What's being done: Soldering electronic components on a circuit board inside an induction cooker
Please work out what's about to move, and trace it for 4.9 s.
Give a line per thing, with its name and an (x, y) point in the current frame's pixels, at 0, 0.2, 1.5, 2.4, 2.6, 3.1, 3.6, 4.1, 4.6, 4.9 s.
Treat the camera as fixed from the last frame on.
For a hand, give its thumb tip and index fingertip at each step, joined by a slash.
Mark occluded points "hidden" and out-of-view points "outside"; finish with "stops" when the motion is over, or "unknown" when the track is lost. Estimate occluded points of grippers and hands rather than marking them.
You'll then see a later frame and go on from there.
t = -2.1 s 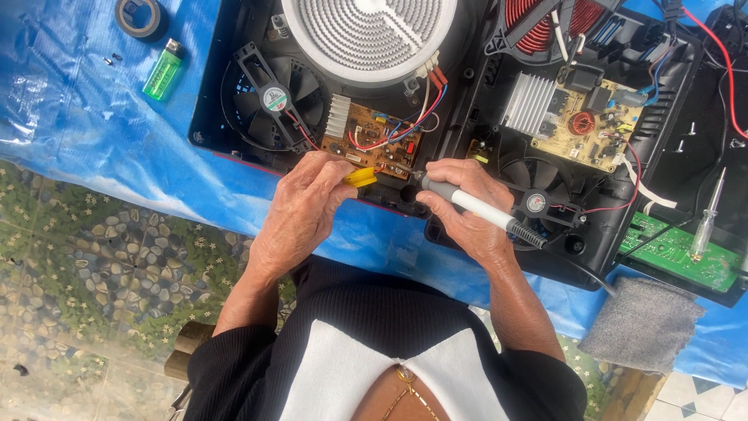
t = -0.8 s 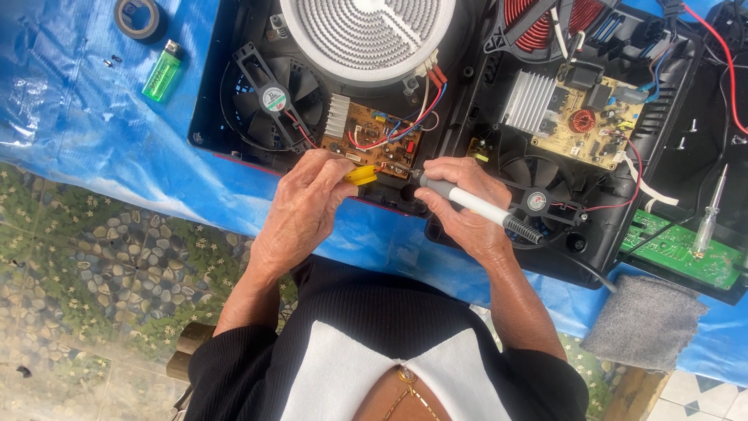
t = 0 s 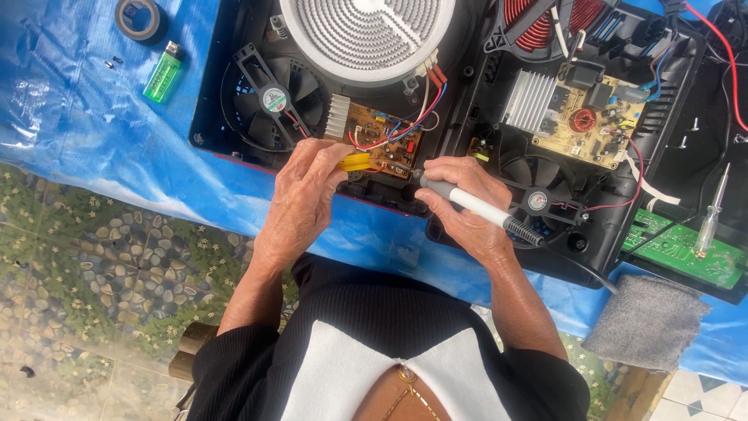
yellow solder wire spool: (355, 161) (355, 158) (353, 153) (360, 177) (363, 172) (371, 173) (368, 177) (364, 180) (352, 167) (346, 154)
white and grey soldering iron: (465, 199) (466, 200) (466, 202) (467, 222) (462, 218) (463, 212) (467, 207) stops
left hand: (343, 168)/(355, 148) (339, 164)/(354, 141) (344, 156)/(349, 131) (351, 183)/(352, 151) (353, 180)/(357, 145) (360, 182)/(365, 148) (354, 187)/(364, 153) (348, 192)/(358, 154) (338, 181)/(350, 145) (330, 169)/(346, 140)
right hand: (416, 188)/(427, 175) (416, 188)/(426, 174) (414, 191)/(425, 175) (420, 190)/(421, 160) (411, 185)/(409, 177) (412, 180)/(410, 174) (414, 175)/(415, 168) (417, 173)/(420, 177) stops

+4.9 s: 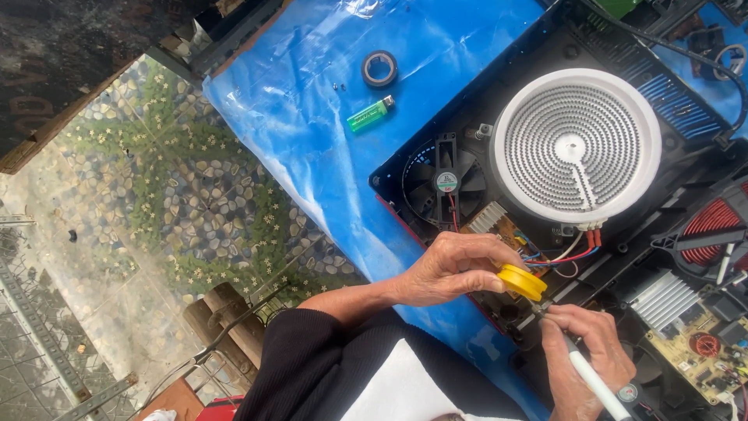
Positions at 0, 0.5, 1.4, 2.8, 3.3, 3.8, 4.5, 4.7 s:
yellow solder wire spool: (521, 282) (501, 287) (508, 280) (494, 246) (504, 253) (505, 259) (505, 262) (507, 267)
white and grey soldering iron: (583, 368) (589, 364) (588, 370) (601, 374) (650, 406) (621, 387) (591, 370) (588, 368)
left hand: (503, 287)/(523, 269) (476, 291)/(505, 273) (491, 279)/(510, 268) (478, 243)/(492, 233) (493, 253)/(501, 240) (497, 260)/(502, 247) (497, 264)/(504, 249) (499, 270)/(507, 254)
right hand: (548, 309)/(549, 320) (547, 310)/(551, 318) (548, 312)/(551, 322) (555, 327)/(569, 319) (603, 345)/(620, 340) (577, 335)/(593, 336) (558, 324)/(572, 323) (553, 323)/(568, 322)

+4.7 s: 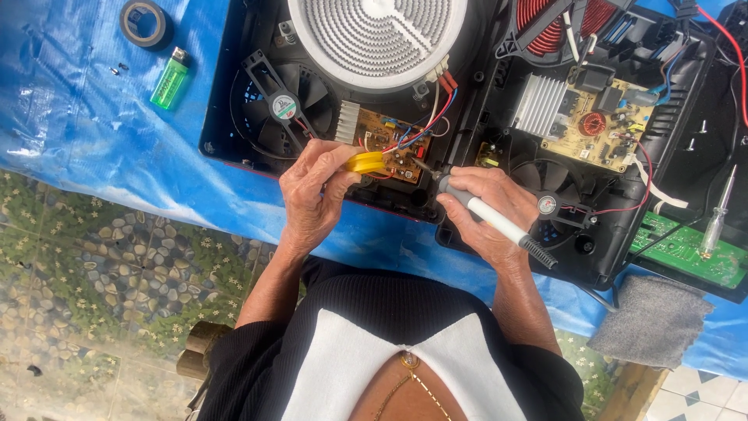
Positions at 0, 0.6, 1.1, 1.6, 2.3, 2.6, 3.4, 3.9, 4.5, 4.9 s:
yellow solder wire spool: (365, 163) (364, 164) (378, 166) (378, 164) (342, 141) (348, 142) (377, 175) (389, 208) (398, 213) (395, 204)
white and grey soldering iron: (484, 212) (484, 213) (478, 212) (483, 213) (512, 190) (499, 202) (523, 199) (540, 210) (532, 215) (531, 227)
left hand: (356, 170)/(360, 150) (357, 173)/(359, 150) (369, 177)/(375, 153) (368, 174)/(374, 150) (316, 144)/(330, 120) (321, 146)/(335, 121) (355, 175)/(372, 166) (378, 222)/(384, 217) (396, 229)/(382, 226) (396, 225)/(390, 208)
right hand: (438, 190)/(449, 180) (439, 190)/(449, 180) (435, 192)/(445, 183) (439, 196)/(451, 188) (456, 183)/(457, 177) (437, 196)/(444, 181) (462, 179)/(469, 186) (466, 192)/(478, 196) (465, 197)/(476, 203) (466, 201)/(474, 206)

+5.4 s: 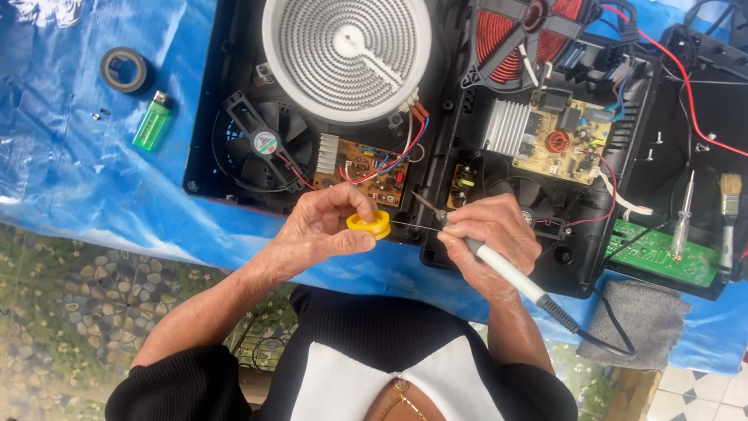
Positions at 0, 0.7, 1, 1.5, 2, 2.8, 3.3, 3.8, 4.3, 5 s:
yellow solder wire spool: (369, 223) (395, 242) (427, 247) (441, 232) (427, 223) (425, 223) (435, 220) (432, 219) (428, 218) (412, 226)
white and grey soldering iron: (493, 261) (512, 243) (493, 256) (499, 254) (492, 253) (478, 249) (483, 250) (482, 249) (493, 248) (495, 256)
left hand: (373, 245)/(370, 222) (393, 256)/(398, 229) (428, 269)/(426, 226) (438, 238)/(438, 207) (428, 246)/(419, 201) (425, 246)/(410, 210) (439, 241)/(424, 207) (445, 239)/(428, 195) (436, 242)/(425, 192) (421, 250)/(410, 203)
right hand: (437, 227)/(444, 232) (471, 227)/(460, 223) (422, 260)/(434, 230) (438, 238)/(445, 217) (444, 228)/(449, 222) (437, 234)/(459, 209) (443, 239)/(455, 210) (434, 225)/(445, 202) (446, 216)/(449, 211) (437, 221)/(446, 224)

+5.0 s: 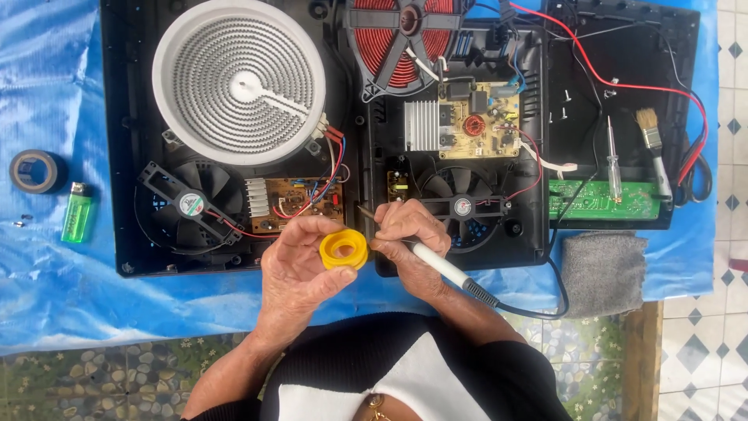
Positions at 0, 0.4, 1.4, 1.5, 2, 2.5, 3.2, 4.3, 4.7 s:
yellow solder wire spool: (344, 250) (337, 251) (442, 94) (439, 94) (438, 98) (439, 105) (471, 117) (458, 115) (461, 114)
white and grey soldering iron: (429, 256) (436, 259) (579, 178) (568, 167) (559, 129) (539, 137) (581, 169) (550, 173) (551, 175)
left hand: (357, 271)/(337, 229) (352, 274)/(331, 228) (452, 110)/(439, 80) (445, 104)/(434, 80) (453, 114)/(436, 81) (459, 120)/(448, 97) (462, 115)/(468, 106) (458, 111)/(457, 113) (458, 109)/(458, 113)
right hand: (366, 239)/(376, 238) (372, 246)/(386, 242) (540, 147)/(542, 134) (512, 142)/(535, 121) (512, 114)/(525, 105) (501, 122)/(514, 111) (541, 134)/(556, 124) (517, 128)/(519, 134) (530, 127)/(526, 136)

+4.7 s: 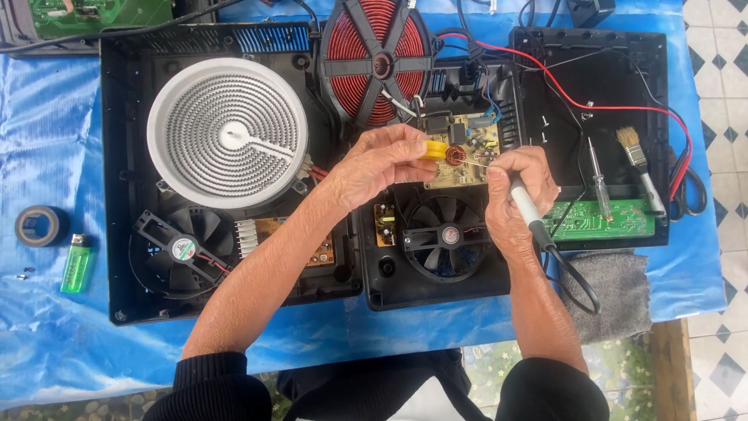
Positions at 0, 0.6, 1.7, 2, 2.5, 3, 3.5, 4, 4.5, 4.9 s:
yellow solder wire spool: (430, 150) (429, 148) (430, 149) (429, 149) (428, 149) (425, 141) (409, 137) stops
white and grey soldering iron: (522, 202) (522, 200) (518, 205) (519, 206) (517, 207) (529, 205) (566, 184) (538, 153) (513, 154) (502, 157)
left hand: (426, 145)/(428, 148) (427, 146)/(426, 146) (428, 147)/(426, 148) (425, 146)/(425, 146) (425, 145)/(424, 148) (422, 137)/(420, 140) (417, 144)/(410, 131) (416, 149)/(408, 135) stops
right hand: (496, 158)/(494, 166) (499, 157)/(495, 165) (482, 156)/(489, 164) (488, 156)/(490, 163) (490, 156)/(489, 166) (514, 158)/(503, 165) (552, 165)/(517, 143) (484, 132)/(497, 123) (465, 141)/(481, 135) (462, 146)/(476, 139)

